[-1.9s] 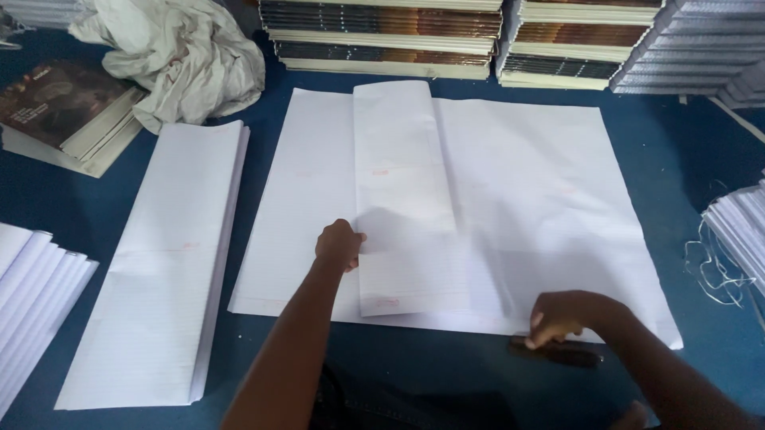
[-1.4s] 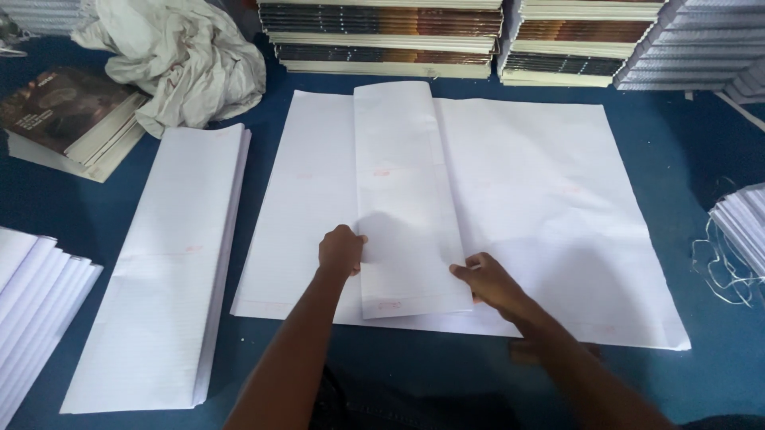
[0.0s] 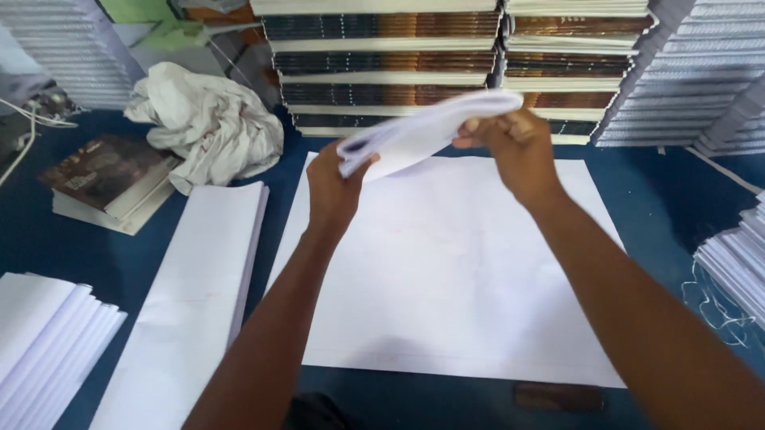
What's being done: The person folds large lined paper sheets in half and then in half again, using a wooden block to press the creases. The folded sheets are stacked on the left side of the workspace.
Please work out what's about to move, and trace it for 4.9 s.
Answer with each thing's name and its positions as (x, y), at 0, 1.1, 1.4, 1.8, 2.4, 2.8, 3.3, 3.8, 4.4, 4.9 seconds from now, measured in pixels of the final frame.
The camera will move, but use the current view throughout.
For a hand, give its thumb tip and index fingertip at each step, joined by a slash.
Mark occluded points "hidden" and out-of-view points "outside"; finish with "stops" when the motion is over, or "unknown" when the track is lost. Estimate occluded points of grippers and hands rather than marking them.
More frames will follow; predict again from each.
folded lined paper bundle: (421, 134) (424, 108) (430, 117) (420, 117) (284, 145) (204, 203) (204, 288) (209, 299) (211, 300) (218, 293)
left hand: (375, 158)/(361, 143) (394, 149)/(362, 127) (393, 212)/(366, 180) (377, 191)/(361, 186) (221, 184)/(208, 158) (122, 239)/(117, 228) (135, 309)/(125, 301) (143, 321)/(131, 314) (158, 330)/(118, 324) (173, 340)/(126, 340)
right hand: (477, 123)/(469, 118) (457, 151)/(457, 145) (451, 193)/(455, 183) (447, 203)/(447, 179) (309, 208)/(313, 199) (207, 264)/(218, 258) (196, 319)/(211, 319) (192, 341)/(213, 339) (197, 344)/(224, 363) (188, 391)/(235, 391)

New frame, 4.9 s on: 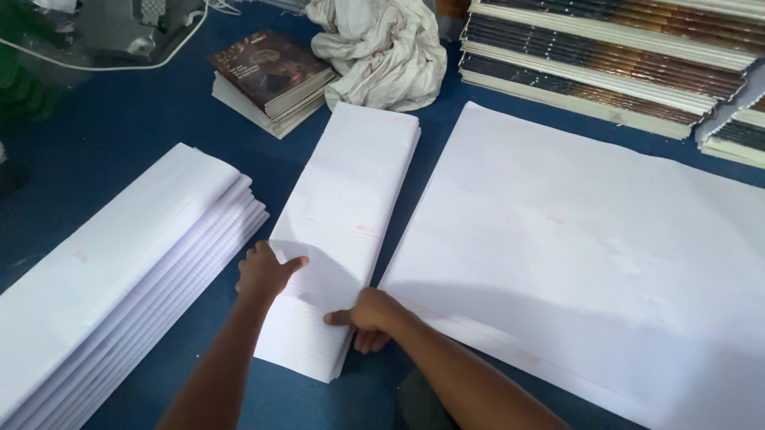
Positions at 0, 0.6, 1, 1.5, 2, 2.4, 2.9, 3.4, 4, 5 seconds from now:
large lined paper sheets: (610, 260) (610, 260) (610, 260) (610, 260) (610, 260) (610, 260) (607, 279) (636, 288) (637, 290) (620, 279)
left hand: (308, 263)/(266, 248) (333, 225)/(310, 182) (459, 235)/(454, 200) (570, 318)/(569, 297) (680, 412)/(685, 398) outside outside outside outside outside
right hand: (323, 320)/(358, 333) (411, 253)/(422, 282) (538, 265)/(539, 284) (710, 355)/(709, 357) outside outside outside outside outside outside

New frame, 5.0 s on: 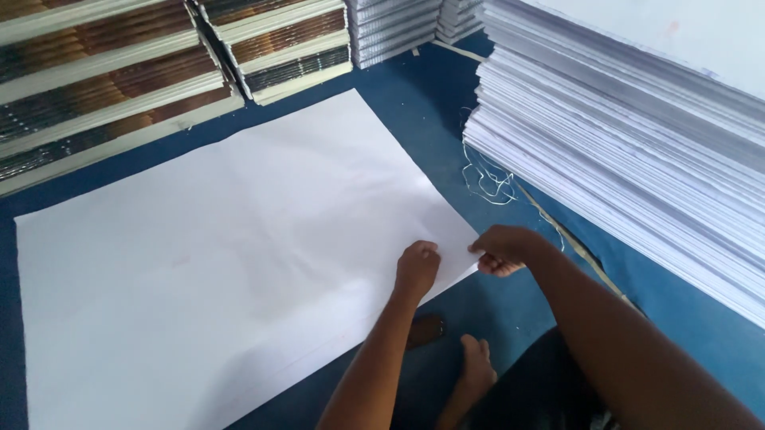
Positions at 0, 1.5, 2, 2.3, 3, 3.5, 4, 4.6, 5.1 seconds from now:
left hand: (434, 252)/(435, 248) (340, 190)/(367, 188) (338, 193)/(368, 187) (353, 182)/(368, 184) (397, 181)/(372, 181) (393, 183)/(373, 181) (394, 183)/(373, 181) (395, 184)/(372, 182) (399, 197)/(364, 171)
right hand: (469, 248)/(477, 259) (461, 285)/(471, 281) stops

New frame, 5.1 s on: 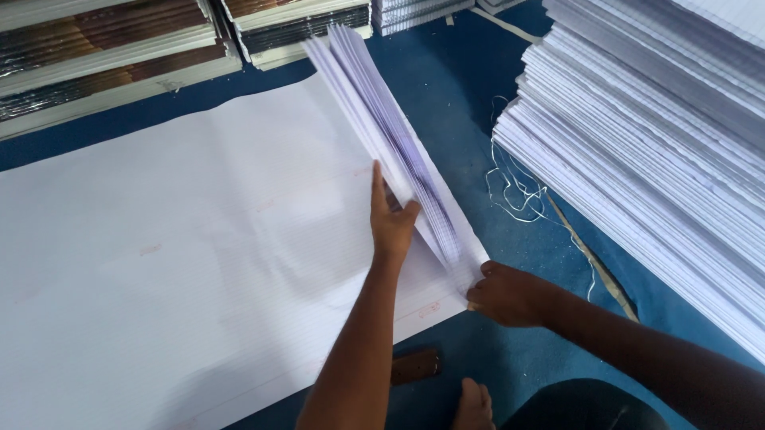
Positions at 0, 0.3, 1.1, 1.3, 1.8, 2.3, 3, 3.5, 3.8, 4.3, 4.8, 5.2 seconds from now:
left hand: (416, 202)/(379, 167) (421, 193)/(405, 181) (420, 191)/(405, 180) (419, 191)/(405, 180) (416, 192)/(408, 178) (421, 206)/(393, 166) (426, 198)/(414, 176) (426, 190)/(418, 183) (429, 190)/(417, 183) (420, 192)/(416, 185) (424, 186)/(421, 193) (424, 186)/(419, 197)

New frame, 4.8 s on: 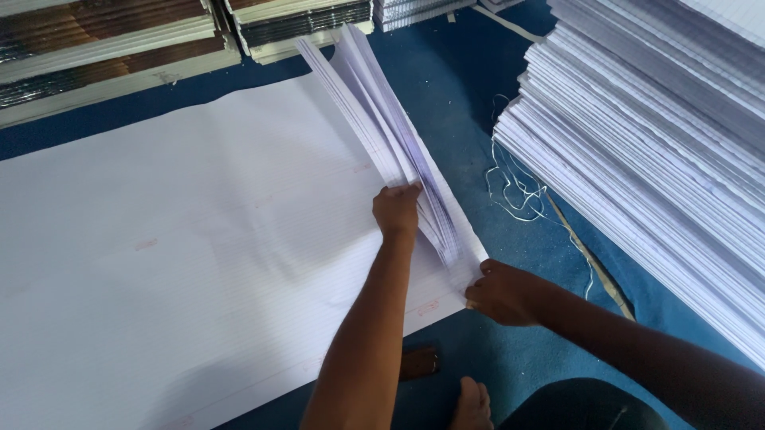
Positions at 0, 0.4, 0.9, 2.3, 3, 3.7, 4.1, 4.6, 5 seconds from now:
left hand: (419, 184)/(416, 191) (419, 184)/(414, 195) (411, 193)/(389, 174) (422, 186)/(414, 177) (419, 193)/(414, 174) (430, 190)/(422, 180) (426, 193)/(420, 181) (419, 200)/(395, 163) (422, 187)/(416, 173)

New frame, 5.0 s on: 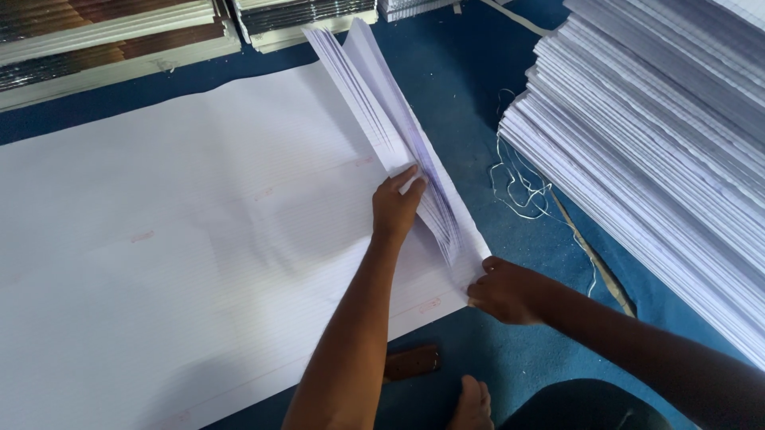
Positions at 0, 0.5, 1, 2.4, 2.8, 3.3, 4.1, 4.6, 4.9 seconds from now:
left hand: (424, 180)/(417, 167) (435, 186)/(416, 172) (431, 187)/(414, 168) (433, 187)/(415, 170) (428, 189)/(423, 190) (422, 191)/(415, 195) (412, 181)/(413, 189) stops
right hand: (474, 308)/(487, 309) (474, 307)/(488, 307) (475, 306)/(484, 306) (473, 306)/(485, 307) (476, 307)/(485, 307) (464, 285)/(491, 275) (454, 202)/(453, 219) (448, 207)/(454, 226) (457, 208)/(453, 219)

